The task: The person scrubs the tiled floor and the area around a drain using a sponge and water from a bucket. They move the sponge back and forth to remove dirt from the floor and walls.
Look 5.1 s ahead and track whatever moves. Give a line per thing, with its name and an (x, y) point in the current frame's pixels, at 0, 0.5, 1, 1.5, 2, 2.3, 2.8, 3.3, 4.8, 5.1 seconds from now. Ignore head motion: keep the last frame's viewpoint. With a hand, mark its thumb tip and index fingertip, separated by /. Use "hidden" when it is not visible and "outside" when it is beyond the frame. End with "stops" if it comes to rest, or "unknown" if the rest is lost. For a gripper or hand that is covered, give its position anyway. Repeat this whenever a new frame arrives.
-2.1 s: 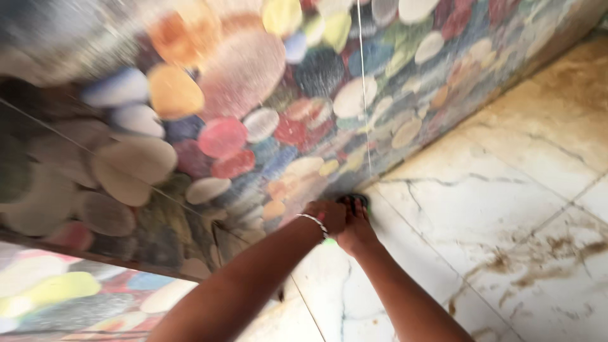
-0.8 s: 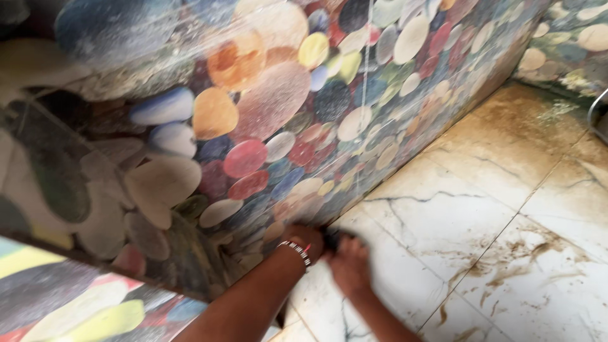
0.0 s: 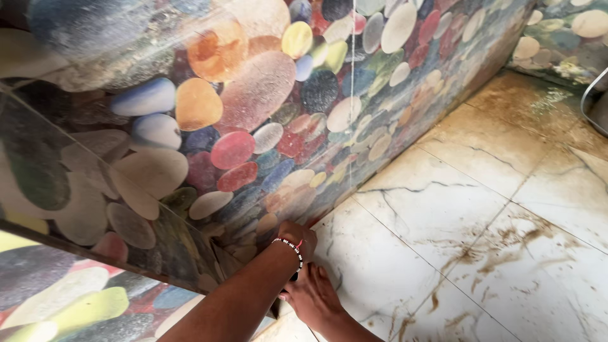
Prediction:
black scrub brush with green bristles: (296, 274) (331, 256) (350, 246) (356, 241) (368, 228) (339, 255) (341, 244) (341, 241) (360, 230) (374, 220)
left hand: (301, 257)/(303, 247) (314, 255)/(313, 246) (306, 252)/(309, 246) (319, 251)/(322, 238) (325, 250)/(328, 240) (327, 264)/(325, 244) (319, 253)/(321, 244) (323, 252)/(323, 240) (317, 254)/(323, 242) (317, 254)/(324, 240)
right hand: (286, 293)/(286, 279) (322, 276)/(326, 254) (343, 264)/(348, 241) (347, 257)/(354, 237) (358, 244)/(362, 225) (328, 274)/(332, 261) (334, 263)/(333, 246) (340, 259)/(337, 251) (372, 256)/(349, 227) (381, 237)/(363, 214)

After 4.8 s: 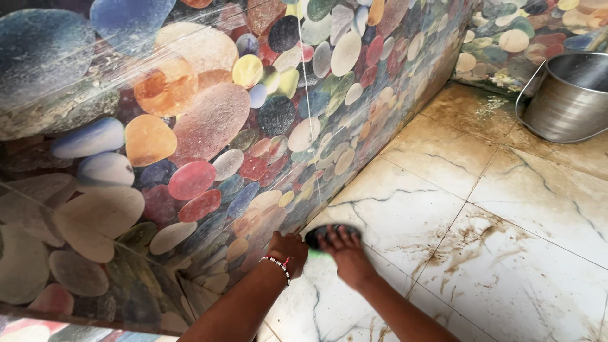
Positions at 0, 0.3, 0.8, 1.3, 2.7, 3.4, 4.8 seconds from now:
black scrub brush with green bristles: (333, 237) (346, 225) (326, 229) (324, 241) (364, 228) (328, 234) (346, 211)
left hand: (293, 266)/(298, 252) (292, 266)/(298, 251) (298, 262)/(305, 246) (297, 264)/(304, 244) (298, 262)/(305, 246) (297, 262)/(304, 242) (302, 256)/(311, 230)
right hand: (347, 261)/(323, 235) (354, 241)/(335, 220) (341, 246)/(315, 233) (333, 263)/(307, 256) (359, 243)/(353, 221) (334, 252)/(316, 241) (330, 230)/(334, 209)

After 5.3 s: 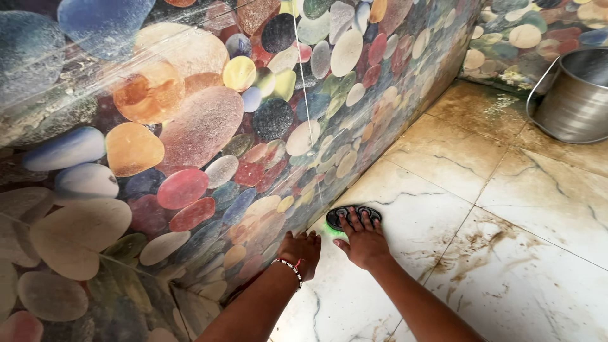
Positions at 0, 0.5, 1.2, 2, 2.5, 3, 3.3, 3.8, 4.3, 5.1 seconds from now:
black scrub brush with green bristles: (352, 218) (341, 211) (336, 222) (335, 243) (314, 260) (307, 273) (309, 273) (316, 253) (327, 236) (328, 240)
left hand: (305, 264)/(315, 235) (314, 260)/(324, 233) (316, 252)/(326, 224) (313, 257)/(318, 229) (304, 259)/(313, 227) (307, 259)/(316, 227) (306, 261)/(315, 228) (310, 262)/(313, 235) (309, 273)/(312, 235) (293, 272)/(304, 249)
right hand: (332, 242)/(339, 214) (332, 236)/(331, 209) (322, 263)/(328, 226) (319, 277)/(322, 252) (298, 295)/(298, 272) (293, 310)/(288, 284) (284, 310)/(292, 275) (292, 299)/(302, 262) (307, 271)/(312, 239) (314, 277)/(316, 241)

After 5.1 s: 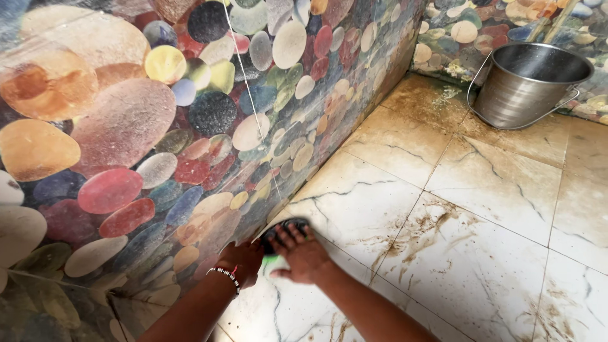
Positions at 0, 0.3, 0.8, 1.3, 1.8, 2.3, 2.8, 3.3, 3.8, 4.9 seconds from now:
black scrub brush with green bristles: (283, 235) (283, 232) (292, 247) (298, 238) (271, 240) (255, 250) (280, 249) (317, 243) (323, 245) (344, 249)
left hand: (249, 270)/(260, 246) (252, 270)/(263, 241) (285, 287)/(281, 250) (306, 269)/(290, 238) (274, 263)/(267, 245) (262, 273)/(255, 249) (266, 277)/(280, 252) (300, 268)/(316, 247) (297, 271)/(318, 255) (335, 282)/(346, 250)
right hand: (269, 273)/(272, 237) (267, 274)/(271, 236) (296, 295)/(285, 267) (315, 272)/(307, 256) (316, 271)/(308, 253) (315, 274)/(307, 256) (313, 275)/(305, 254) (320, 285)/(318, 247) (326, 276)/(326, 240) (343, 291)/(344, 252)

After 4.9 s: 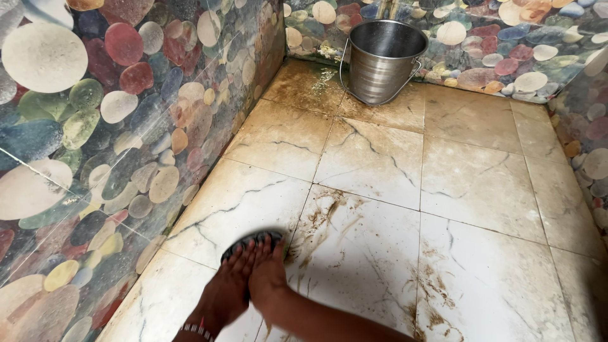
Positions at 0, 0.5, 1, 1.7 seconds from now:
black scrub brush with green bristles: (253, 249) (261, 240) (274, 239) (282, 235)
left hand: (247, 288)/(255, 249) (263, 286)/(264, 240) (278, 284)/(276, 239) (281, 272)/(287, 231)
right hand: (259, 294)/(256, 252) (255, 290)/(262, 242) (266, 287)/(276, 239) (279, 276)/(287, 234)

